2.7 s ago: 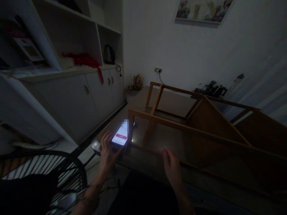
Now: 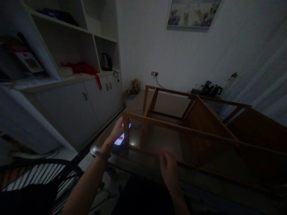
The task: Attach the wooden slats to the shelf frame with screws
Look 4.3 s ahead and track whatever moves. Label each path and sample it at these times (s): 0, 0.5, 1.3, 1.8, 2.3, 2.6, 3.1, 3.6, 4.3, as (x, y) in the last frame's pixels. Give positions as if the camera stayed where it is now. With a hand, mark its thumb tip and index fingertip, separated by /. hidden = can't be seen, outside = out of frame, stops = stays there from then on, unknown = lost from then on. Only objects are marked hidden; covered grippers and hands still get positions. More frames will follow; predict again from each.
wooden shelf frame: (185, 125) (179, 125) (178, 124) (181, 122) (181, 123) stops
left hand: (129, 120)/(129, 121) (130, 158)/(130, 156) (126, 121)/(129, 120) unknown
right hand: (161, 154)/(158, 152) (150, 170)/(147, 168) (147, 154)/(146, 151) (148, 154)/(145, 151) (147, 155)/(145, 152) (147, 155)/(144, 152) (148, 149)/(146, 140) (145, 150)/(142, 148) (150, 160)/(145, 160)

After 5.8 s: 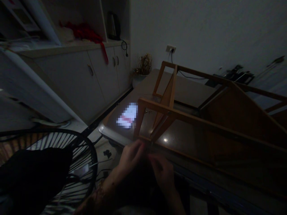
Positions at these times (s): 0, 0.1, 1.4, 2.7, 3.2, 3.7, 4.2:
left hand: (144, 147)/(144, 150) (141, 145)/(141, 143) (148, 126)/(151, 124) (148, 125)/(151, 124) (148, 127)/(150, 123) (154, 122)/(149, 104) (191, 130)/(182, 104)
right hand: (152, 159)/(148, 157) (153, 158)/(149, 156) (151, 155)/(148, 155) stops

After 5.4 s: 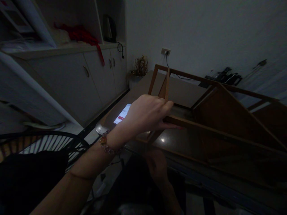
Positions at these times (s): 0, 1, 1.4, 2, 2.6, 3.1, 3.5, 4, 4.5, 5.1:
right hand: (147, 156)/(145, 157) (145, 157)/(143, 158) (149, 157)/(145, 157) (146, 157)/(143, 158) (149, 156)/(145, 157) (146, 157)/(143, 157) (146, 158)/(143, 158) (147, 157)/(144, 157) (144, 155)/(141, 155) (145, 157)/(140, 154)

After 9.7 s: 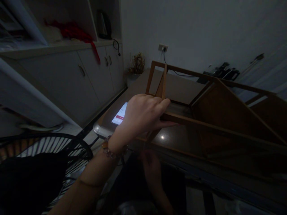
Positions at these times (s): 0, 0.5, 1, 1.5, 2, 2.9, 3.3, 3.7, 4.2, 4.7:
right hand: (142, 151)/(141, 155) (143, 151)/(143, 148) (142, 152)/(139, 152) (139, 155)/(138, 152) (144, 156)/(141, 148) (142, 158)/(137, 153) (140, 157)/(137, 153) (135, 156)/(138, 154) (137, 153)/(136, 150) (145, 153)/(141, 151)

